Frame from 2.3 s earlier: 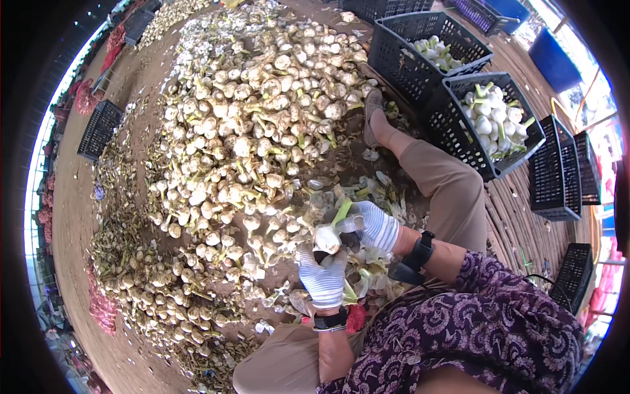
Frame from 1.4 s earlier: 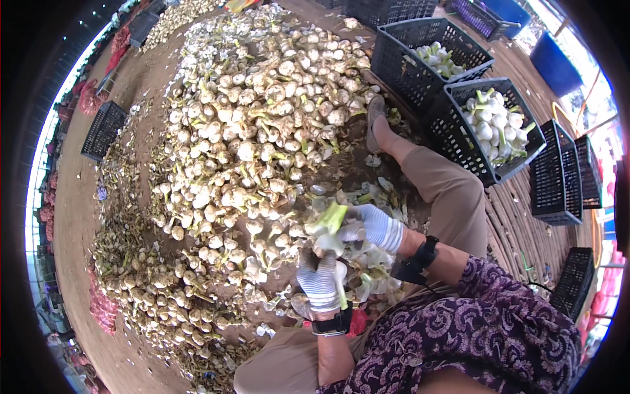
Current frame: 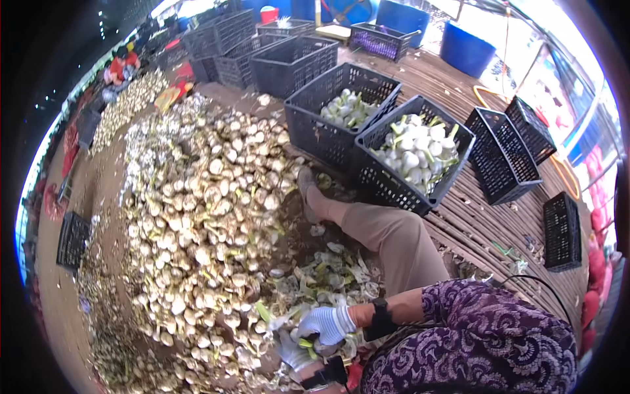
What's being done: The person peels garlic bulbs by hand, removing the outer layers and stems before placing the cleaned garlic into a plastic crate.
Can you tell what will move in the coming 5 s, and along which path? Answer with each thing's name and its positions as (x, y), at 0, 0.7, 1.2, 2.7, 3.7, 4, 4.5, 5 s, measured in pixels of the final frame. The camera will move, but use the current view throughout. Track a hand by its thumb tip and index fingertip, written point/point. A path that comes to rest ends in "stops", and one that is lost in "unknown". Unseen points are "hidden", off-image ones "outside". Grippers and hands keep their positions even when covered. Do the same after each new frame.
white garlic bulb with green stem: (286, 323) (292, 313) (305, 111) hidden hidden hidden hidden hidden
left hand: (276, 326)/(283, 323) (297, 316)/(302, 312) (338, 327)/(335, 333) (281, 342)/(271, 339) (295, 342)/(276, 338) (297, 342)/(279, 340) (286, 354)/(265, 341) (288, 350)/(269, 340)
right hand: (317, 343)/(302, 338) (322, 309)/(306, 303) (271, 246)/(266, 237) (291, 330)/(265, 317) (281, 328)/(274, 320) (283, 333)/(271, 323) (280, 325)/(273, 318) (276, 336)/(266, 323)

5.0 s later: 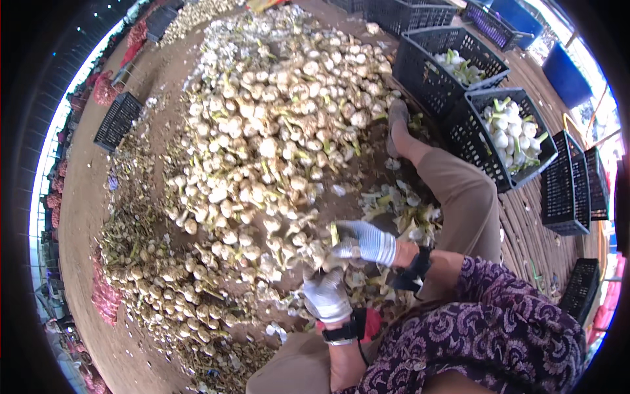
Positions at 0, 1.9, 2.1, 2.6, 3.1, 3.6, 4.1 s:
garlic bulb with long green stem: (333, 262) (327, 261) (334, 266) (324, 263) (327, 263) (334, 279) (324, 263)
left hand: (338, 272)/(321, 256) (324, 268)/(312, 254) (326, 272)/(322, 252) (331, 264)/(312, 255) (324, 265)/(328, 255) (330, 284)/(345, 267) (329, 269)/(322, 253)
right hand: (334, 253)/(326, 236) (343, 249)/(336, 244) (346, 257)/(329, 241) (345, 260)/(336, 251) (347, 257)/(337, 251) (348, 256)/(336, 257) (360, 216)/(344, 214)

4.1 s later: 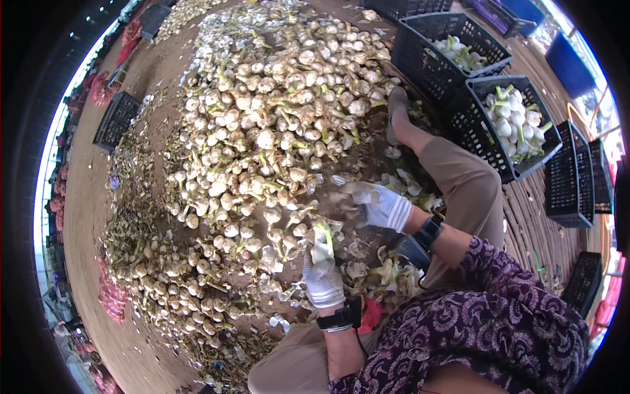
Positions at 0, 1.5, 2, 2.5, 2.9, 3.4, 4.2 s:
garlic bulb with long green stem: (322, 253) hidden hidden hidden (336, 274) (353, 273) hidden
round garlic bulb with short stem: hidden hidden hidden (305, 228) (332, 248) (341, 245) (339, 247)
left hand: (327, 260)/(320, 243) (339, 268)/(339, 262) (330, 255)/(323, 248) (308, 256)/(305, 245) (314, 253)/(322, 246) (352, 251)/(333, 233) (349, 252)/(328, 240)
right hand: (357, 206)/(341, 204) (309, 242)/(306, 239) (329, 225)/(318, 213) (333, 246)/(324, 239) (336, 226)/(332, 220) (347, 227)/(344, 225) (341, 232)/(333, 221)

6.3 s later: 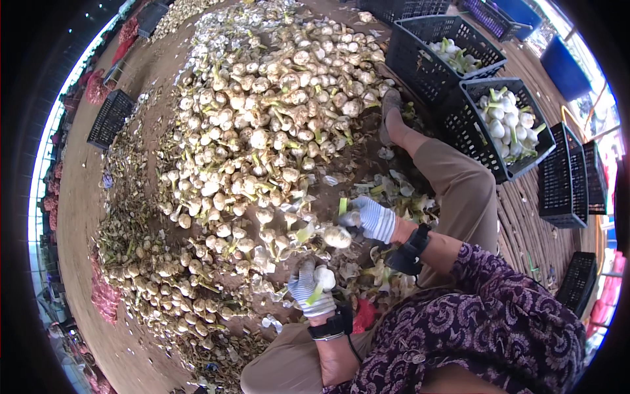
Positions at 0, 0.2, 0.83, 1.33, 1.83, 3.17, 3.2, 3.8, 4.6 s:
garlic bulb with long green stem: (324, 279) (338, 274) hidden hidden hidden hidden hidden hidden hidden
round garlic bulb with short stem: (337, 236) (344, 240) (348, 201) (341, 218) (340, 223) hidden hidden hidden hidden
small garlic bulb with green stem: hidden hidden hidden (291, 216) (291, 216) (291, 216) (291, 216) (299, 241) (317, 244)
left hand: (306, 258)/(307, 253) (325, 252)/(329, 247) (331, 276)/(332, 269) (349, 233)/(341, 234) (341, 236)/(343, 240) (345, 263)/(340, 257) (347, 262)/(343, 256) (313, 256)/(292, 249) (324, 251)/(299, 240)
right hand: (342, 219)/(337, 222) (350, 242)/(337, 228) (356, 187)/(348, 191) (353, 198)/(350, 203) (352, 208)/(346, 213) (308, 198)/(301, 192) (304, 214)/(294, 206) (298, 229)/(298, 227) (318, 232)/(305, 226)

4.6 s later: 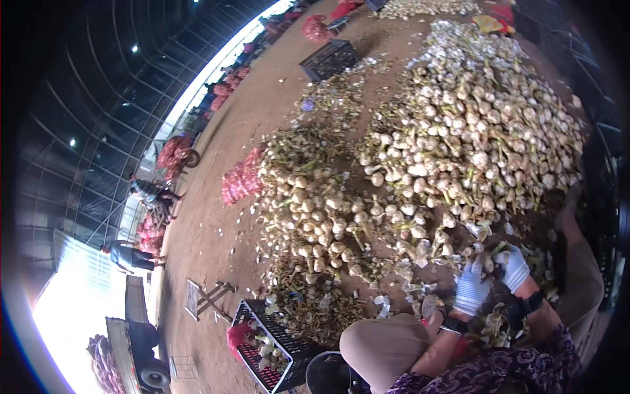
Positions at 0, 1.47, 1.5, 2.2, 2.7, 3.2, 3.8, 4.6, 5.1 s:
small garlic bulb with green stem: (488, 264) (475, 269) (474, 269) (485, 271) (505, 243) (466, 288) hidden hidden (480, 281)
garlic bulb with green stem: (451, 247) (451, 247) (451, 247) (451, 247) (451, 247) (451, 247) (466, 260) (481, 271) (477, 265)
left hand: (488, 274)/(480, 252) (459, 257)/(478, 261) (460, 255)/(481, 259) (473, 265)/(470, 254) (484, 293)/(490, 284) (466, 278)/(467, 272) (461, 280)/(449, 268) (488, 280)/(478, 261) (479, 267)/(479, 266)
right hand: (496, 256)/(490, 245) (487, 261)/(484, 249) (489, 261)/(484, 248) (497, 257)/(493, 259) (517, 235)/(514, 236) (479, 240)/(472, 242) (466, 253)/(469, 254) (493, 262)/(489, 255) (494, 267)/(491, 257)

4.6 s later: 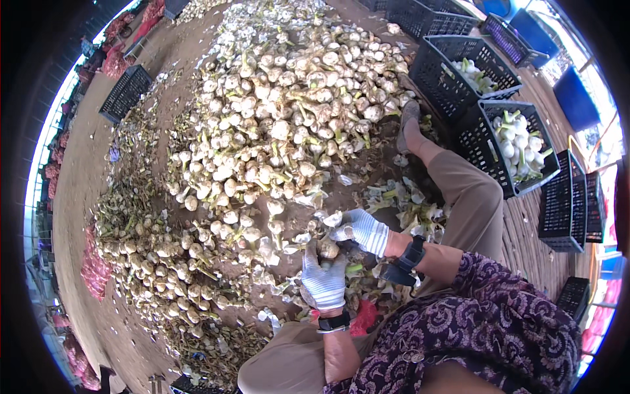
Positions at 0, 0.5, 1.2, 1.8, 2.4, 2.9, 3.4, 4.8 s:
small garlic bulb with green stem: hidden (330, 264) (328, 269) (327, 273) (295, 284) (348, 242) hidden hidden
garlic bulb with green stem: (328, 248) (318, 248) (325, 244) (346, 226) (355, 202) (332, 228) hidden hidden
large brownish garlic bulb: (276, 207) (276, 207) (276, 207) (276, 207) (276, 207) (276, 207) (276, 207) (326, 240)
left hand: (342, 254)/(318, 241) (319, 253)/(321, 247) (328, 246)/(328, 242) (312, 251)/(322, 252) (279, 268)/(282, 261) (310, 257)/(326, 248) (344, 250)/(340, 243) (336, 249)/(308, 235)
right hand: (333, 235)/(325, 230) (338, 241)/(327, 232) (335, 230)/(329, 223) (352, 224)/(350, 217) (362, 192)/(357, 196) (355, 221)/(348, 211) (344, 143)/(341, 138) (327, 218)/(323, 216)

